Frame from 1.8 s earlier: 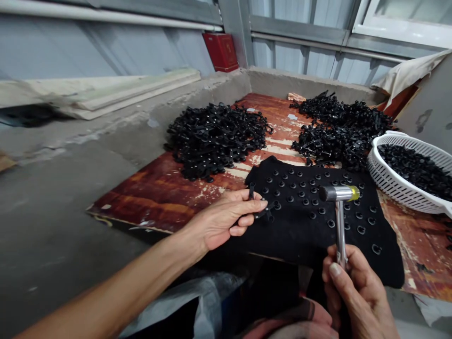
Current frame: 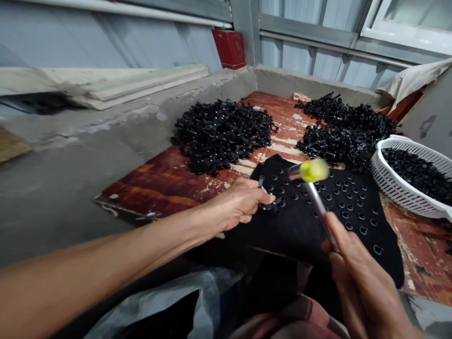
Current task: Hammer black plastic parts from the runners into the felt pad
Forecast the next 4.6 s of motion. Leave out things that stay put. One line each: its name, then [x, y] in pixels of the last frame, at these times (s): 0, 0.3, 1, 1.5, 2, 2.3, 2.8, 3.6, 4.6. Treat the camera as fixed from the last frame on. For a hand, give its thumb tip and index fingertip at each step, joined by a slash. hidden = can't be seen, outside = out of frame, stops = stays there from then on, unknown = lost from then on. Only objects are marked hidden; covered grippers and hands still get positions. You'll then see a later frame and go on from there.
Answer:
small mallet with yellow and black tips: [316, 200] [314, 199] [318, 196] [337, 195] [352, 214] [345, 214] [336, 214] [313, 197] [372, 223]
black plastic scissor linkage: [267, 197] [266, 197] [289, 245] [293, 222] [292, 208] [292, 206] [292, 207] [289, 207] [299, 208]
left hand: [276, 199]/[264, 196] [277, 202]/[261, 196] [296, 236]/[287, 237] [302, 218]/[287, 228] [295, 200]/[282, 206] [294, 199]/[281, 204] [294, 201]/[280, 205] [291, 202]/[284, 207] [300, 201]/[294, 208]
right hand: [329, 261]/[323, 213] [325, 257]/[319, 213] [305, 227]/[305, 231] [325, 230]/[318, 230] [341, 248]/[333, 244] [336, 251]/[328, 244] [337, 252]/[326, 234] [335, 247]/[325, 209] [378, 269]/[372, 237]

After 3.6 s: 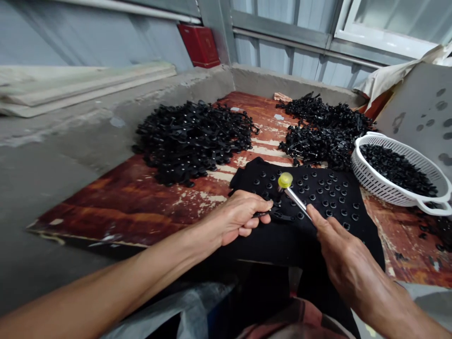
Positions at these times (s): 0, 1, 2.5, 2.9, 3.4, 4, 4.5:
small mallet with yellow and black tips: [297, 201] [355, 220] [342, 217] [318, 227] [322, 237] [377, 245] [383, 257]
black plastic scissor linkage: [273, 213] [283, 212] [285, 211] [283, 209] [312, 301] [333, 269] [319, 245]
left hand: [275, 207]/[267, 213] [284, 205]/[278, 213] [280, 207]/[279, 213] [280, 207]/[278, 212] [313, 301]/[306, 307] [343, 251]/[331, 266] [334, 238]/[312, 241]
right hand: [320, 250]/[309, 212] [362, 266]/[356, 234] [360, 281]/[347, 236] [356, 284]/[338, 238] [326, 282]/[331, 286] [350, 271]/[345, 281] [365, 281]/[350, 284]

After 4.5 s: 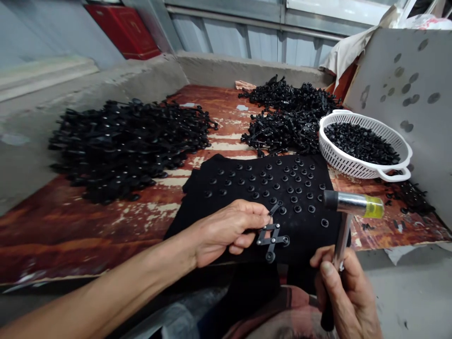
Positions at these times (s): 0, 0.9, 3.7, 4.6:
small mallet with yellow and black tips: [343, 232] [333, 233] [376, 200] [355, 203]
left hand: [285, 226]/[266, 232] [283, 230]/[266, 233] [264, 144]/[255, 139] [344, 254]/[321, 242]
right hand: [325, 260]/[314, 264] [322, 264]/[314, 272] [366, 222]/[363, 229] [342, 241]/[343, 243]

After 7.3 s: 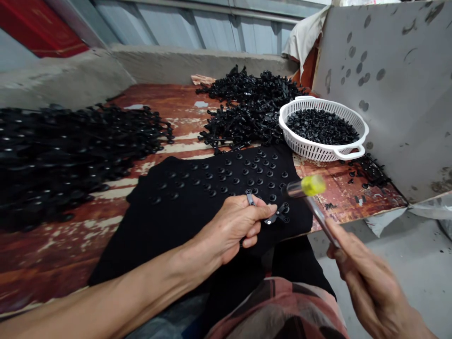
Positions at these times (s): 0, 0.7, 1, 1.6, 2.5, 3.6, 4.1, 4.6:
small mallet with yellow and black tips: [318, 213] [334, 206] [330, 210] [326, 216] [286, 202] [277, 201] [294, 185] [279, 182]
black plastic scissor linkage: [272, 214] [270, 218] [239, 231] [241, 226] [244, 226] [244, 223] [262, 221] [265, 228]
left hand: [277, 207]/[263, 211] [277, 210]/[262, 215] [255, 204]/[246, 223] [262, 197]/[243, 220] [254, 204]/[237, 223] [256, 201]/[239, 218] [272, 211]/[260, 215] [228, 229]/[213, 239]
right hand: [339, 259]/[328, 221] [343, 257]/[344, 218] unknown

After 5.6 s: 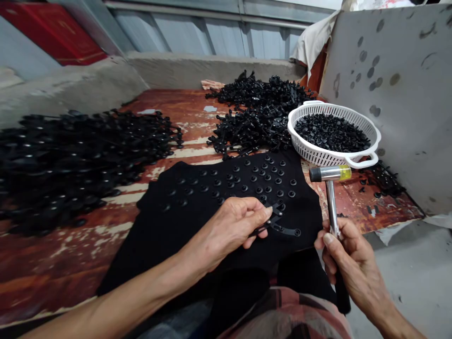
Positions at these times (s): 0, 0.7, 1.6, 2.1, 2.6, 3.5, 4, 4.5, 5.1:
small mallet with yellow and black tips: [331, 200] [317, 204] [344, 216] [329, 204] [317, 201] [318, 207] [317, 208] [320, 213] [321, 204]
black plastic scissor linkage: [275, 222] [275, 221] [275, 224] [273, 224] [257, 232] [266, 223] [267, 223] [268, 224] [268, 228]
left hand: [278, 207]/[264, 227] [278, 208]/[264, 228] [275, 211]/[264, 229] [276, 209]/[260, 230] [268, 218]/[249, 235] [275, 210]/[256, 227] [272, 209]/[256, 227] [271, 210]/[254, 229] [275, 217]/[255, 234]
right hand: [324, 232]/[324, 229] [326, 242]/[317, 222] [342, 257]/[324, 222] [341, 248]/[337, 212] [335, 230]/[322, 206] [332, 238]/[324, 215] [331, 239]/[324, 215] [341, 258]/[326, 220] [338, 251]/[331, 212]

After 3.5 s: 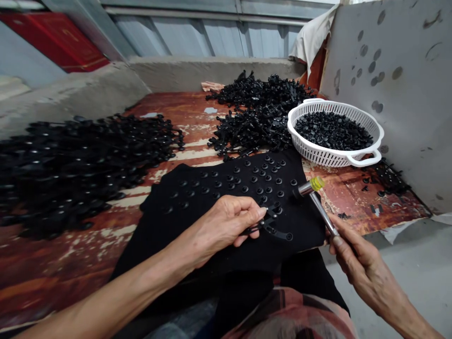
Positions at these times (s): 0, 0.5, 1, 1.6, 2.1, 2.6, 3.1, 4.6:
small mallet with yellow and black tips: [320, 207] [319, 208] [321, 213] [322, 205] [315, 206] [293, 189] [267, 191] [306, 199]
black plastic scissor linkage: [267, 224] [268, 224] [269, 226] [269, 229] [250, 239] [274, 229] [254, 249] [243, 225]
left hand: [276, 211]/[257, 228] [273, 210]/[257, 228] [272, 211]/[255, 230] [276, 218]/[256, 235] [260, 223]/[244, 241] [245, 231]/[240, 220] [272, 247]/[265, 243] [256, 207]/[245, 217]
right hand: [335, 238]/[326, 215] [334, 240]/[326, 215] [344, 259]/[327, 221] [341, 252]/[333, 213] [313, 254]/[310, 223] [292, 227]/[292, 206] [270, 229]/[271, 210] [311, 229]/[305, 217]

